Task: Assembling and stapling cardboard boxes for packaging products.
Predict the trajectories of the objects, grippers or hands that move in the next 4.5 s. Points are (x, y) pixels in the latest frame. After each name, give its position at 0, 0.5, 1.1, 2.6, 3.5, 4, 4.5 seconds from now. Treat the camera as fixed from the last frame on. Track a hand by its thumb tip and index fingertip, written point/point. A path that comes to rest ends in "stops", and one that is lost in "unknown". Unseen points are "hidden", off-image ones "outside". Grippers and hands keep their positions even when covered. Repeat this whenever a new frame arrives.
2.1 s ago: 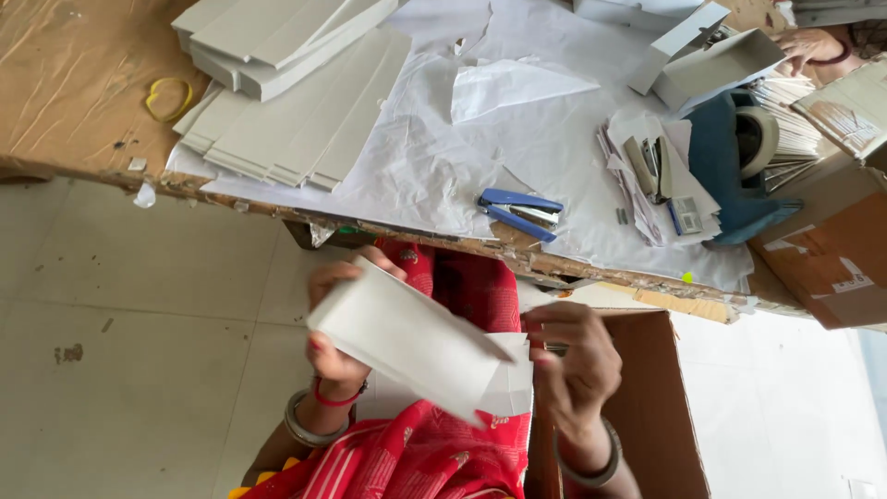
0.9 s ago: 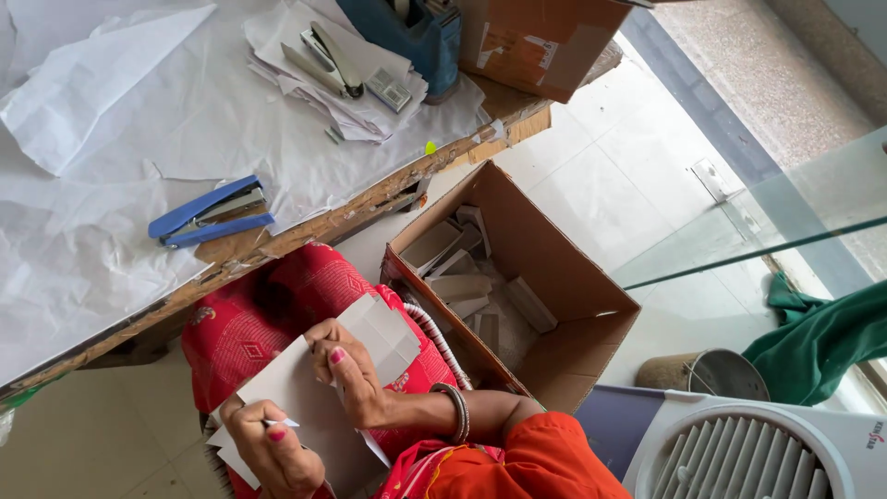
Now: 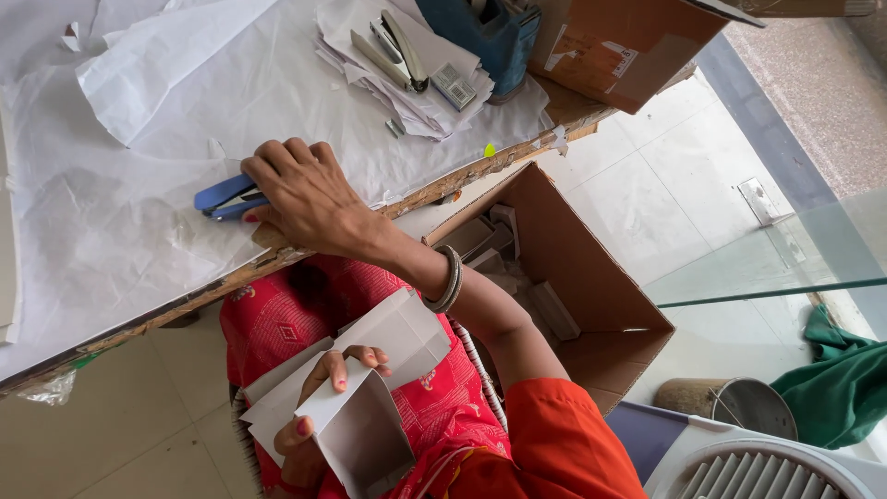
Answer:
blue stapler: (247, 194) (427, 389) (391, 433) (308, 170) stops
white cardboard box: (346, 430) (350, 433) (365, 445) hidden (88, 64) stops
white cardboard box: (395, 340) (395, 340) (395, 340) (368, 375) (257, 362) (313, 405) (327, 429)
left hand: (308, 421)/(336, 385) (320, 429)/(357, 384) (311, 454)/(361, 352) (360, 395)/(354, 381) (262, 375)/(205, 323) (274, 426)/(286, 387) (277, 436)/(289, 414)
right hand: (248, 221)/(242, 164) (397, 424)/(412, 359) (365, 445)/(383, 393) (385, 386)/(369, 374) (306, 406)/(296, 332) (346, 374)/(327, 367) (340, 363)/(339, 364)

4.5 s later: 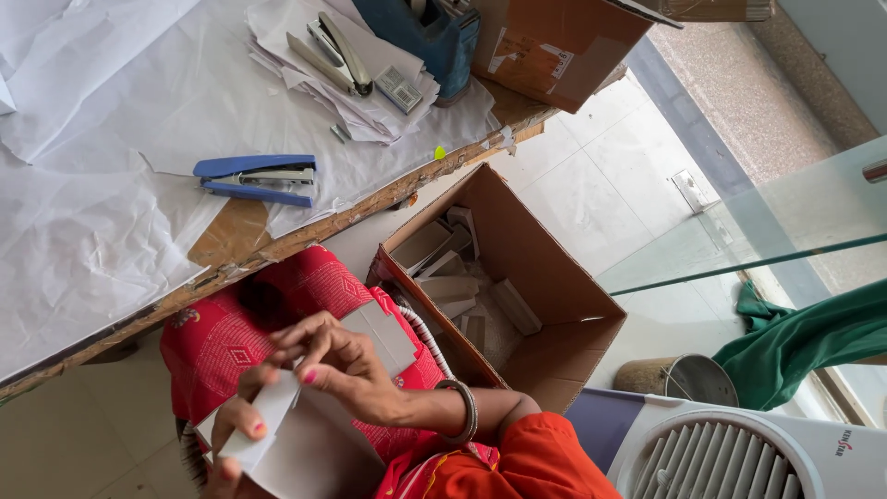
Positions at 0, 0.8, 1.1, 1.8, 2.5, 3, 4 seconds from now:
blue stapler: (258, 179) (235, 245) (350, 344) (354, 404) (200, 190) stops
white cardboard box: (298, 444) (315, 457) (317, 453) (305, 463) (268, 418) (239, 384) (333, 442)
left hand: (247, 458)/(260, 435) (257, 466)/(281, 411) (258, 454)/(279, 400) (263, 482)/(271, 386) unknown
right hand: (305, 374)/(306, 375) (249, 274)/(223, 209) (336, 400)/(322, 337) (330, 432)/(304, 406) (216, 240)/(195, 173) (308, 382)/(281, 348) (365, 362)/(358, 362)

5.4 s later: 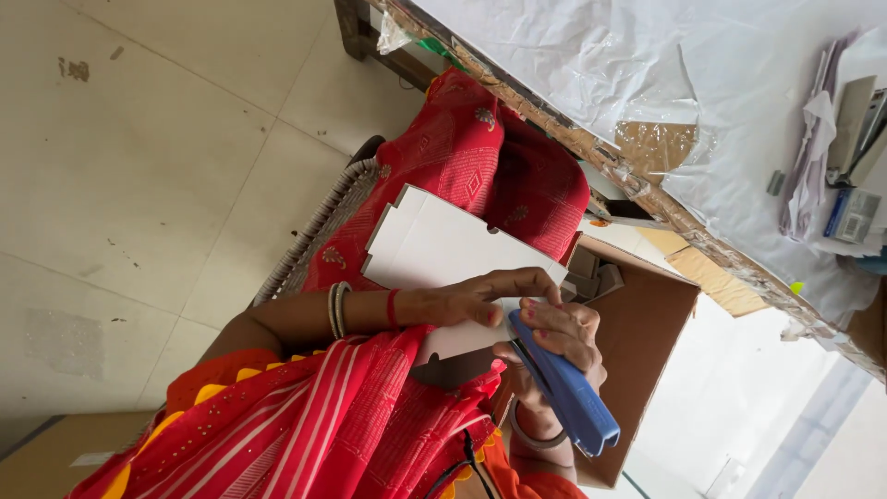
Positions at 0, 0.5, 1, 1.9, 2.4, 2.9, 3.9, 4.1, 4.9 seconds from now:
blue stapler: (561, 384) (614, 337) (762, 126) stops
white cardboard box: (464, 347) (477, 330) outside stops
white cardboard box: (450, 249) (450, 249) (450, 249) (485, 276) (461, 302) (460, 278) (464, 270) (465, 272) (461, 263)
left hand: (498, 325)/(543, 310) (492, 338)/(526, 307) (565, 211)/(582, 171) (462, 275)/(475, 250) (439, 307)/(434, 302) (459, 278)/(459, 257) (449, 258)/(451, 247) (454, 262)/(471, 239) (431, 280)/(455, 255)
right hand: (489, 349)/(536, 337) (556, 332)/(609, 297) (647, 226)/(678, 202) (519, 286)/(525, 268) (480, 321)/(474, 304) (476, 296)/(479, 262) (503, 270)/(507, 254) (469, 283)/(489, 256) (474, 297)/(486, 271)

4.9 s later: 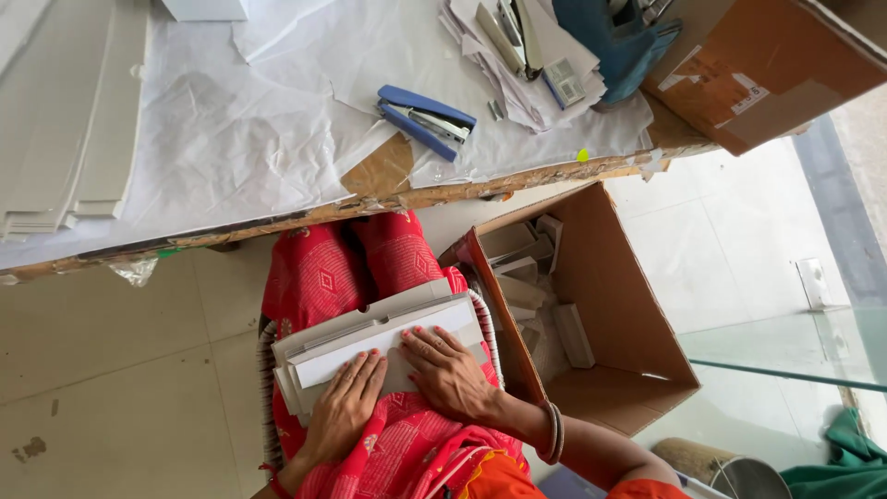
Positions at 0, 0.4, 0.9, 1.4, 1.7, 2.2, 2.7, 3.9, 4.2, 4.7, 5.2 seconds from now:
blue stapler: (425, 121) (425, 121) (425, 121) (425, 121) (425, 121) (420, 162) (398, 419) (361, 205) (163, 320) stops
white cardboard box: (388, 353) (415, 387) (380, 333) (413, 383) (403, 411) (391, 418) (382, 407) (342, 398) (422, 240) (413, 374) (411, 413)
left hand: (377, 385)/(378, 352) (375, 383)/(393, 367) (388, 362)/(368, 310) (410, 374)/(414, 338) (402, 399)/(394, 364) (372, 380)/(408, 358) (382, 383)/(407, 343) (355, 455)/(325, 364) (402, 375)/(314, 352) (395, 375)/(384, 312) (399, 407)/(401, 391)
right hand: (411, 374)/(406, 346) (410, 305)/(402, 339) (401, 351)/(416, 283) (475, 335)/(451, 341) (475, 324)/(458, 324) (442, 175)/(460, 126) (456, 369)/(474, 303) (445, 181)/(447, 133) (451, 263)/(470, 177) (454, 339)/(427, 313) (462, 332)/(450, 333)

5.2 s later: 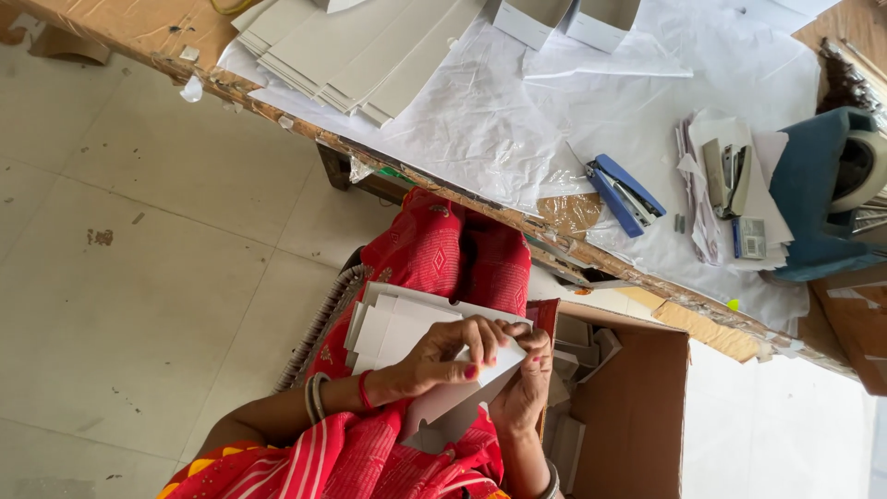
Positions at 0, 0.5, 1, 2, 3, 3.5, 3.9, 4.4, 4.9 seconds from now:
blue stapler: (624, 194) (600, 186) (517, 421) (528, 403) (612, 186) stops
white cardboard box: (460, 392) (457, 391) (438, 392) (442, 386) (571, 42) stops
white cardboard box: (402, 337) (402, 337) (402, 337) (402, 337) (452, 348) (445, 336) (448, 345) stops
left hand: (475, 378)/(475, 368) (464, 372)/(484, 361) (455, 366)/(481, 351) (451, 367)/(499, 318) (443, 326)/(461, 310) (424, 341)/(434, 303) (414, 349)/(434, 324) (417, 373)/(427, 351) (416, 374)/(437, 345)
right hand: (544, 354)/(529, 349) (601, 206)/(631, 178) (486, 423)/(532, 388) (487, 390)/(531, 371) (466, 353)/(475, 318) (462, 360)/(483, 324) (470, 366)/(475, 338) (462, 376)/(461, 351) (454, 393)/(462, 351)

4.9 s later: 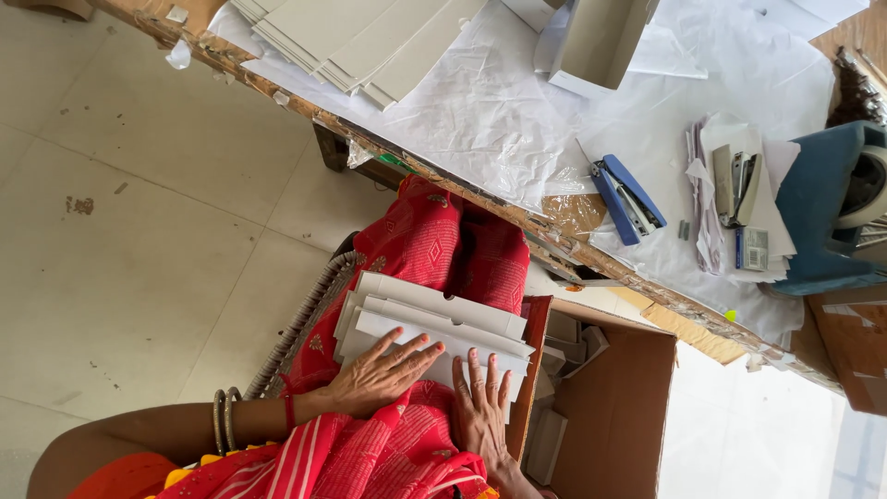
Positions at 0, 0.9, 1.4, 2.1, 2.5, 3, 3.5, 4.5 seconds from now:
blue stapler: (626, 198) (626, 198) (626, 198) (626, 198) (614, 193) (633, 371) (535, 436) (622, 242)
white cardboard box: (441, 353) (544, 295) (480, 370) (460, 384) (462, 390) (455, 387) (442, 399) (497, 206)
left hand: (408, 381)/(431, 352) (495, 365)/(514, 312) (495, 362)/(505, 318) (467, 366)/(492, 363) (490, 384)/(516, 365) (476, 377)/(508, 357) (469, 381)/(521, 343) (426, 306)/(365, 215)
right hand: (446, 401)/(457, 360) (504, 337)/(554, 309) (554, 368)/(521, 338) (534, 337)/(536, 332) (603, 204)/(637, 186) (609, 390)/(643, 341) (473, 413)/(519, 389) (582, 251)/(630, 190)

